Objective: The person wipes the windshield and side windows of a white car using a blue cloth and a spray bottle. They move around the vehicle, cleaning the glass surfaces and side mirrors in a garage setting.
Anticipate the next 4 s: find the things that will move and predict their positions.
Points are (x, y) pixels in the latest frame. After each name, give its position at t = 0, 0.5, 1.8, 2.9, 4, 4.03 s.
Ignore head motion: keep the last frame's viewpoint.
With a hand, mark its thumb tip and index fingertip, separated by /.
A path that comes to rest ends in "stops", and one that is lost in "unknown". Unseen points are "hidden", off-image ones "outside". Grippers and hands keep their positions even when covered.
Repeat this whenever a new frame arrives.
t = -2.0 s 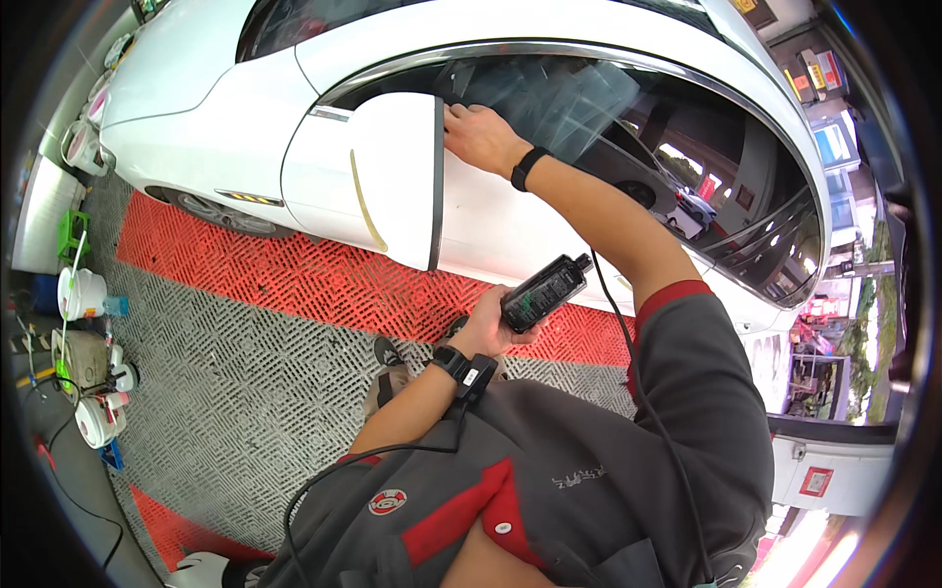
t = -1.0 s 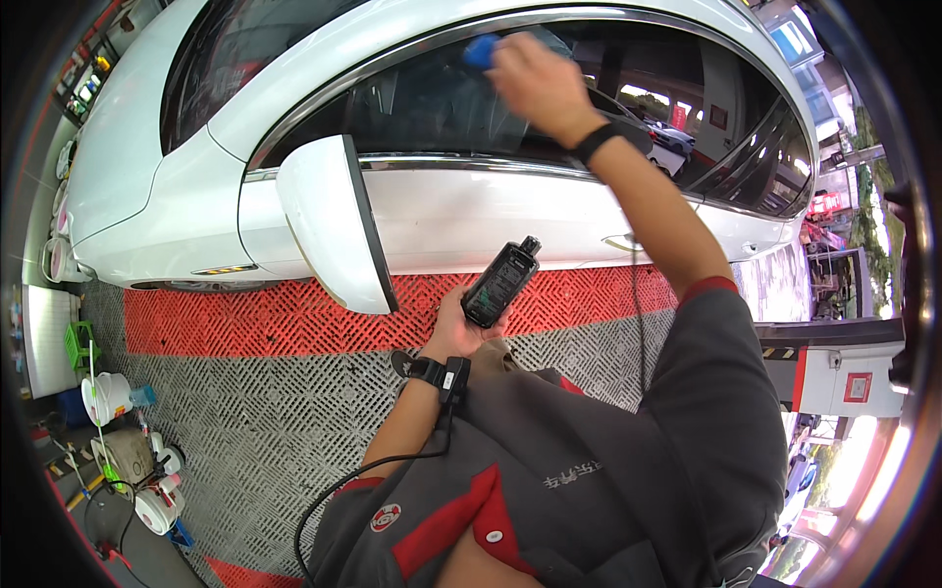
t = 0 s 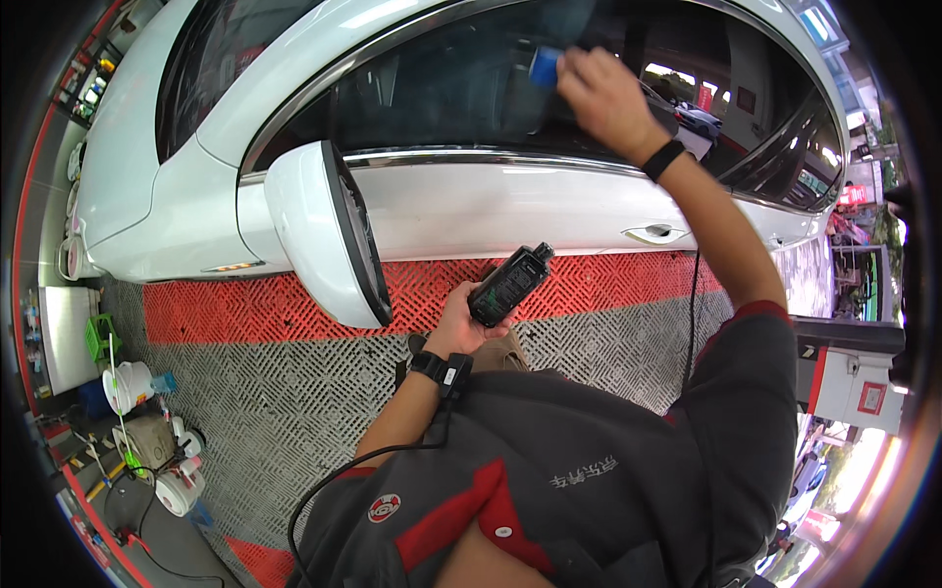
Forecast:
black plastic bottle: (508, 287) (487, 291) (495, 287) (485, 295) (449, 284) (446, 285)
blue applicator sponge block: (548, 68) (441, 139) (446, 107) (519, 22) (585, 35) (570, 37)
left hand: (476, 281)/(509, 291) (454, 290)/(490, 295) (462, 284)/(495, 293) (456, 292)/(486, 302) (419, 286)/(453, 289) (415, 288)/(449, 289)
right hand: (573, 91)/(562, 78) (467, 164)/(454, 157) (441, 137)/(461, 125) (503, 47)/(529, 47) (546, 38)/(580, 49) (519, 42)/(554, 51)

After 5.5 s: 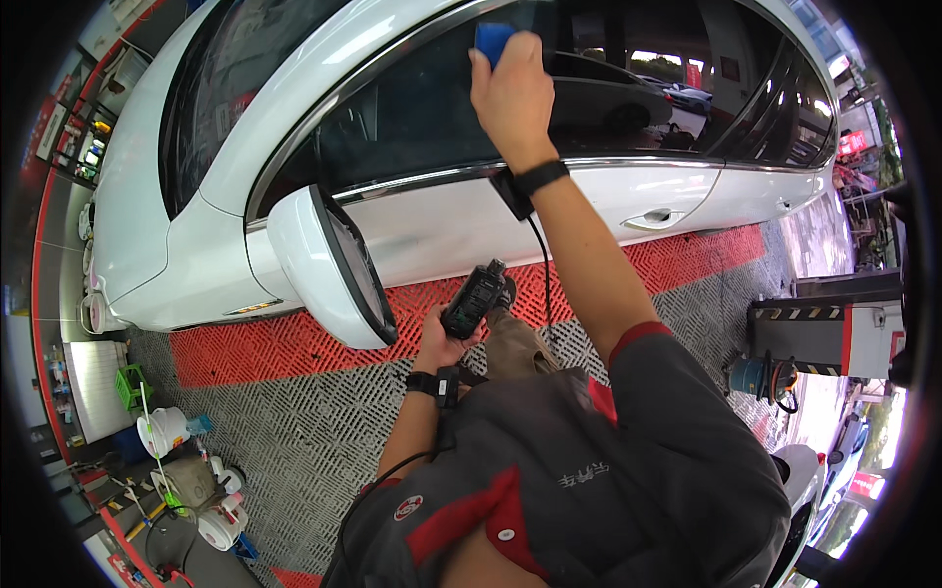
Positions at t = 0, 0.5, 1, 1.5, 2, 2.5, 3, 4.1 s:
black plastic bottle: (473, 301) (467, 292) (466, 305) (445, 307) (441, 299) (459, 282) (464, 292) (485, 290)
blue applicator sponge block: (495, 41) (502, 119) (487, 133) (353, 151) (352, 124) (453, 110) (330, 144) (395, 92)
left hand: (444, 302)/(476, 307) (439, 293)/(473, 296) (433, 308)/(465, 310) (417, 308)/(451, 309) (414, 305)/(447, 304) (431, 287)/(465, 289) (437, 288)/(468, 292) (456, 285)/(484, 292)
right hand: (471, 73)/(510, 69) (483, 102)/(519, 89) (473, 148)/(497, 137) (357, 174)/(376, 154) (355, 143)/(378, 120) (445, 115)/(475, 95) (345, 158)/(356, 142) (398, 133)/(398, 124)

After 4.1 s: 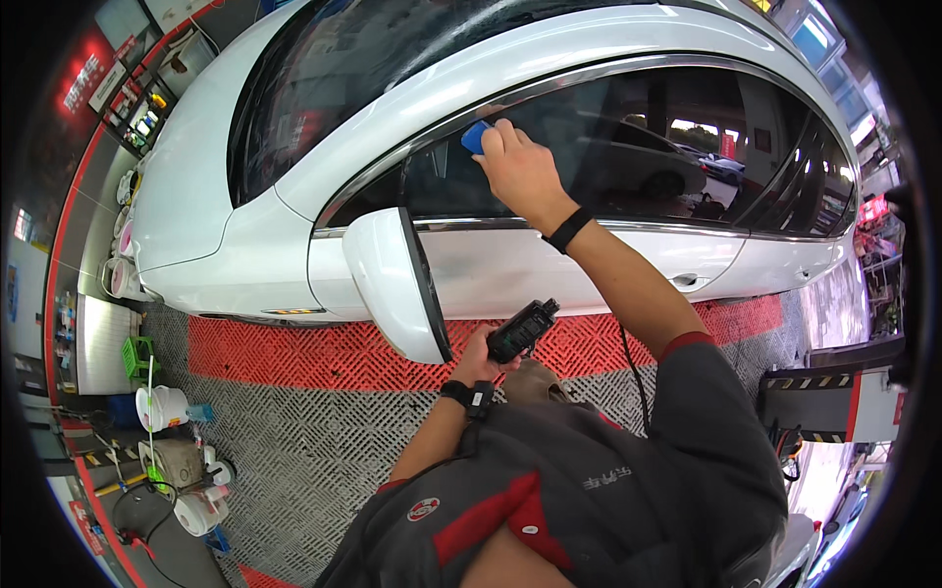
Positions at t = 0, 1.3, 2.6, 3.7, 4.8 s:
black plastic bottle: (521, 332) (325, 415) (159, 476) (100, 284) (164, 92)
blue applicator sponge block: (477, 138) (525, 350) (160, 322) (101, 207) (181, 66)
left hand: (495, 324)/(520, 334) (307, 434)/(326, 412) (161, 473)/(163, 473) (100, 284)/(107, 283) (162, 94)/(167, 92)
right hand: (474, 175)/(476, 167) (517, 360)/(531, 336) (159, 326)/(159, 310) (99, 213)/(102, 200) (181, 63)/(185, 61)

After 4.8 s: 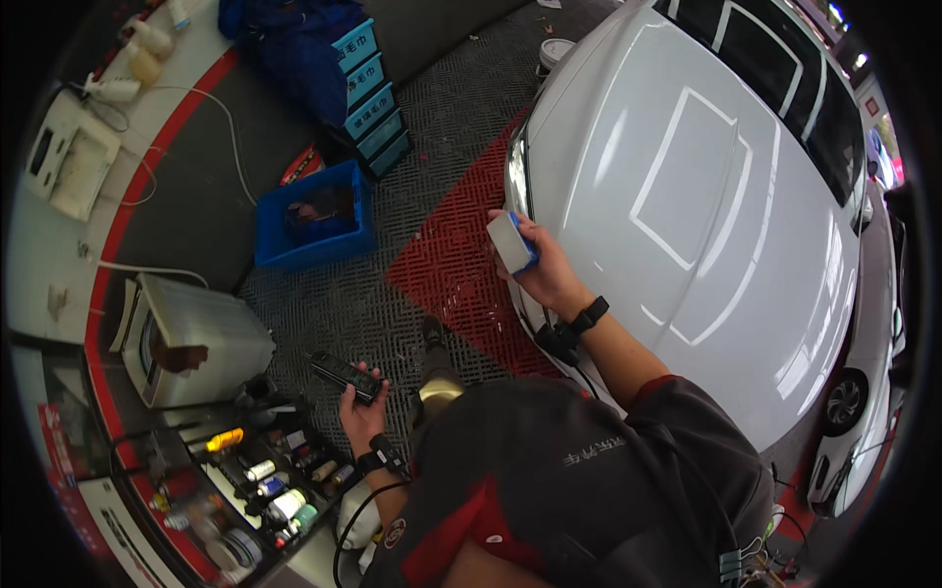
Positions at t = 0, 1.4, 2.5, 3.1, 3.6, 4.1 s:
black plastic bottle: (346, 376) outside outside outside outside outside
blue applicator sponge block: (512, 241) outside outside outside outside outside
left hand: (349, 386)/(351, 367) outside outside outside outside outside
right hand: (518, 230)/(490, 222) outside outside outside outside outside

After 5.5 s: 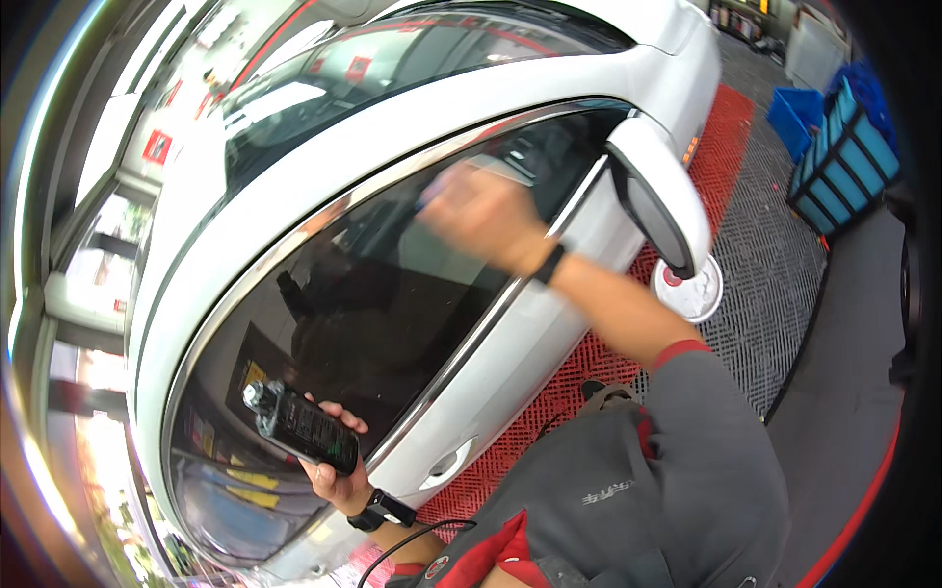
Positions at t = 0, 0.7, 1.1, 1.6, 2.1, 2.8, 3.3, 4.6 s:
black plastic bottle: (305, 428) (339, 501) (347, 472) (360, 475) (389, 430) (392, 442) (373, 469) (338, 463)
blue applicator sponge block: (433, 198) (530, 177) (538, 204) (565, 161) (532, 203) (555, 132) (524, 208) (346, 238)
left hand: (326, 475)/(303, 394) (346, 525)/(333, 489) (357, 497)/(346, 461) (371, 502)/(359, 466) (403, 464)/(398, 414) (402, 477)/(393, 431) (388, 499)/(378, 458) (352, 498)/(340, 455)
right hand: (438, 214)/(445, 210) (518, 190)/(527, 172) (547, 223)/(533, 197) (569, 180)/(568, 151) (540, 225)/(528, 198) (565, 151)/(559, 122) (528, 222)/(529, 197) (367, 250)/(339, 244)

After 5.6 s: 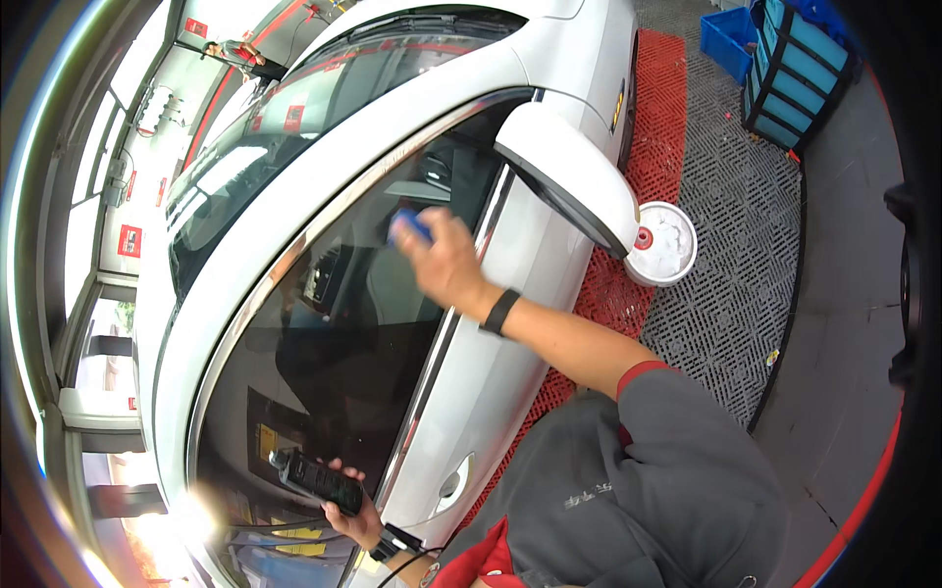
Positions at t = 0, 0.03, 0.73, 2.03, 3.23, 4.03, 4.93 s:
black plastic bottle: (319, 481) (317, 477) (300, 447) (355, 475) (341, 492) (333, 475) (323, 504)
blue applicator sponge block: (409, 228) (394, 255) (293, 329) (406, 257) (438, 187) (477, 164) (442, 174)
left hand: (327, 506)/(314, 458) (326, 502)/(314, 456) (317, 489)/(300, 420) (359, 508)/(356, 453) (345, 520)/(338, 462) (345, 507)/(333, 456) (340, 533)/(316, 469)
right hand: (419, 238)/(405, 222) (397, 269)/(374, 260) (302, 337)/(279, 330) (414, 266)/(416, 257) (438, 199)/(439, 184) (483, 176)/(479, 154) (421, 195)/(420, 184)

